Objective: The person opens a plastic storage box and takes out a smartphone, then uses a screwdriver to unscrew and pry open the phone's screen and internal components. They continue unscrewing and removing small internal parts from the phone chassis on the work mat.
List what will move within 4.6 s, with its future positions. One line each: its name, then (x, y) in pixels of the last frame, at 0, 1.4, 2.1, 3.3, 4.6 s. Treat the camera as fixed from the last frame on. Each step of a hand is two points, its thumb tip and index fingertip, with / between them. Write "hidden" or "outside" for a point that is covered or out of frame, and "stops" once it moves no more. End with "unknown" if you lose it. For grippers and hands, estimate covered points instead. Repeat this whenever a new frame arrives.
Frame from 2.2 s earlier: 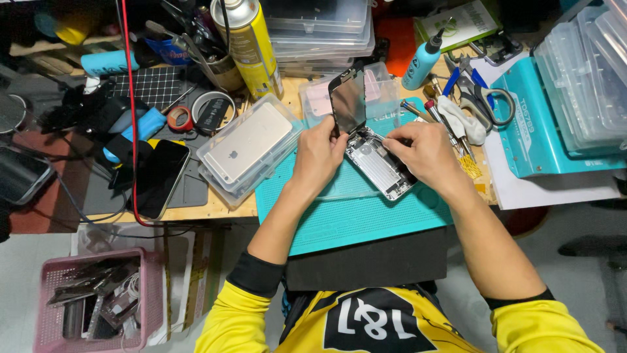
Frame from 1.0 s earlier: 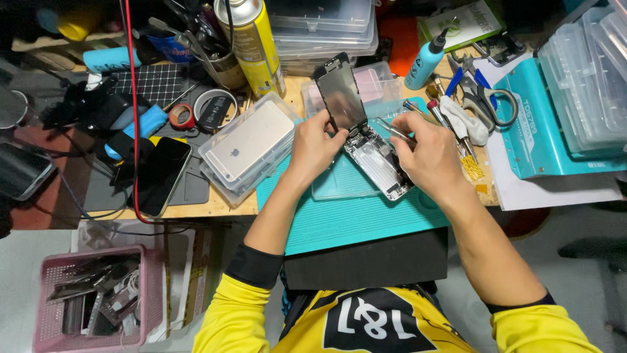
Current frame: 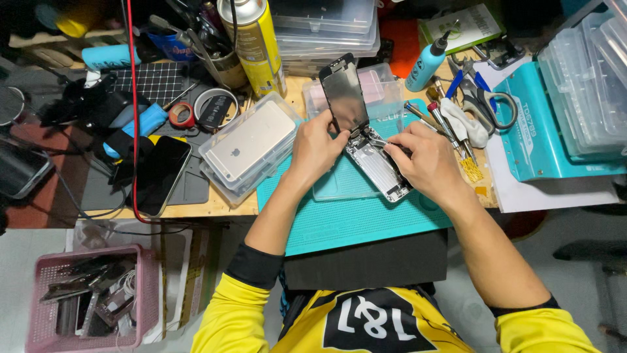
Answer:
metal tweezers: (391, 146) (384, 144) (425, 112) (404, 138) (408, 122)
right hand: (388, 148)/(391, 142) (388, 148)/(391, 142) (420, 115)/(419, 116) (397, 142)/(400, 132) (400, 126)/(404, 122)

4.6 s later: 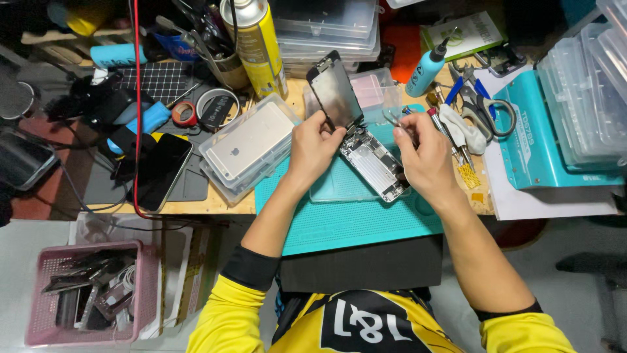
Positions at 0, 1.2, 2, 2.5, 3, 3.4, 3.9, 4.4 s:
phone screen assembly: (334, 91) (380, 149) (376, 150) (380, 161) (386, 176) (389, 176) (376, 165) (365, 167)
metal tweezers: (402, 126) (444, 111) (426, 142) (429, 135) (428, 135) (430, 135) (423, 134) (413, 139)
left hand: (343, 128)/(333, 130) (375, 155)/(379, 140) (363, 139)/(361, 127) (368, 143)/(353, 106) (353, 121)/(353, 115) (353, 125)/(354, 115) (353, 132)/(354, 124) (346, 130)/(347, 127)
right hand: (394, 130)/(399, 126) (416, 122)/(412, 120) (398, 148)/(401, 145) (401, 148)/(405, 149) (404, 152)/(407, 154) (407, 151)/(406, 152) (396, 149)/(398, 145) (386, 152)/(386, 152)

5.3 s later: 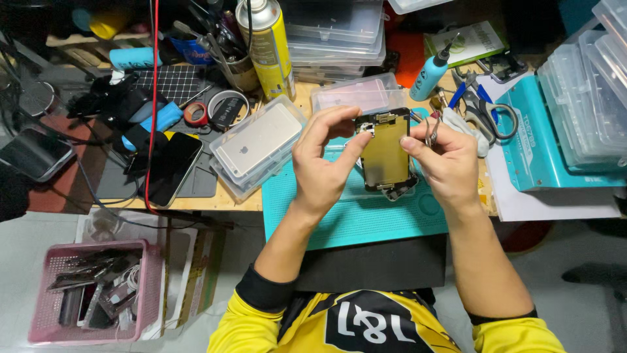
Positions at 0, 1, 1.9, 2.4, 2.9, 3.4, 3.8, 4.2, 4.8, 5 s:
phone screen assembly: (384, 150) (297, 126) (322, 116) (371, 115) (372, 127) stops
open phone chassis: (396, 190) (373, 160) (403, 123) (434, 122) (399, 123) (401, 123) (364, 115) (350, 118) (355, 134) (355, 137)
metal tweezers: (432, 131) (381, 161) (400, 137) (453, 130) (436, 133) (528, 141) (449, 168) stops
left hand: (366, 137)/(355, 109) (292, 128)/(291, 114) (295, 131)/(302, 100) (353, 111)/(367, 96) (381, 122)/(395, 126) (396, 119)/(400, 109) (361, 116)/(367, 100) (350, 118)/(360, 109) (359, 135)/(366, 125) (359, 136)/(366, 126)
right hand: (404, 141)/(408, 141) (365, 184)/(398, 164) (393, 146)/(415, 129) (417, 146)/(442, 123) (385, 146)/(416, 112) (480, 143)/(485, 131) (431, 151)/(434, 150) (416, 151)/(419, 149) (415, 160)/(422, 155) (412, 163)/(424, 159)

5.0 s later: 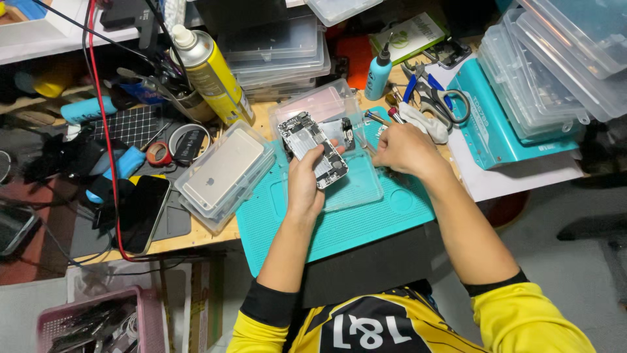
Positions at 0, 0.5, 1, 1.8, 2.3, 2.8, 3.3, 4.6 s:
open phone chassis: (312, 150) (315, 150) (316, 146) (273, 132) (275, 131) (284, 127) (288, 125) (298, 149)
brass precision screwdriver: (382, 122) (397, 131) (391, 133) (353, 169) (347, 174) (348, 173) (348, 169) (327, 149)
left hand: (319, 147)/(325, 136) (322, 148)/(328, 137) (299, 136)/(328, 129) (233, 130)/(283, 99) (238, 133)/(285, 101) (278, 162)/(297, 110) (293, 158)/(295, 111) (268, 138)/(311, 121)
right hand: (378, 163)/(389, 157) (394, 134)/(396, 137) (394, 136)/(387, 127) (342, 173)/(337, 161) (332, 174)/(327, 165) (332, 174)/(332, 173) (329, 172)/(327, 171) (317, 160)/(317, 117)

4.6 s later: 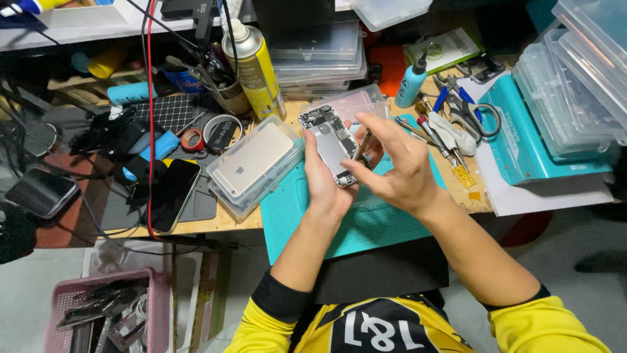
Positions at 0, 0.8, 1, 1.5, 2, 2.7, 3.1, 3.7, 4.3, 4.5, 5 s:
open phone chassis: (332, 145) (338, 131) (339, 131) (336, 131) (327, 130) (268, 147) (274, 138) (311, 124) (317, 115) (316, 115) (329, 114)
brass precision screwdriver: (362, 147) (377, 126) (376, 129) (380, 128) (375, 129) (361, 121) (365, 130) (387, 133) (371, 170) stops
left hand: (305, 132)/(347, 120) (310, 118)/(355, 103) (309, 116)/(355, 102) (307, 116)/(352, 103) (298, 120)/(342, 102) (234, 147)/(275, 121) (243, 139)/(279, 115) (278, 120)/(321, 99) (285, 116)/(332, 94) (283, 117)/(331, 93) (305, 128)/(346, 106)
right hand: (354, 155)/(361, 114) (364, 144)/(382, 88) (364, 148)/(381, 90) (366, 148)/(388, 92) (358, 153)/(384, 95) (344, 134)/(350, 108) (357, 141)/(357, 138) (374, 141)/(372, 140) (360, 172)/(361, 165) stops

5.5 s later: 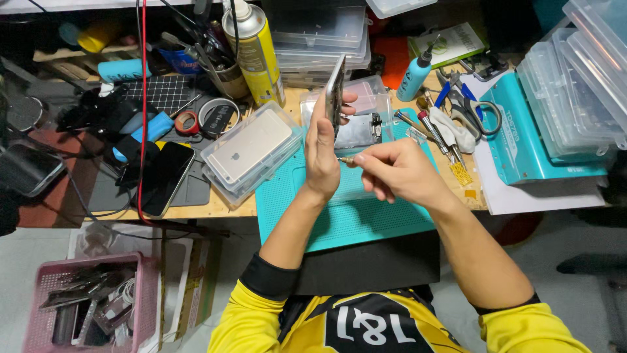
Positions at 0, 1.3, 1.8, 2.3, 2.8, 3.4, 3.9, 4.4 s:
open phone chassis: (335, 98) (326, 113) (324, 107) (320, 107) (319, 106) (315, 109) (315, 109) (301, 114)
brass precision screwdriver: (364, 163) (367, 156) (370, 160) (370, 162) (368, 160) (365, 160) (367, 162) (381, 146)
left hand: (319, 122)/(344, 87) (305, 116)/(340, 106) (298, 116)/(340, 99) (286, 121)/(335, 96) (321, 119)/(336, 96) (290, 116)/(334, 97) (283, 117)/(332, 97) (271, 113)/(309, 91)
right hand: (361, 157)/(352, 166) (356, 161)/(358, 156) (358, 164)/(351, 153) (356, 163)/(352, 153) (356, 163)/(349, 155) (350, 161)/(345, 155) (351, 164)/(344, 154) (371, 153)/(364, 148)

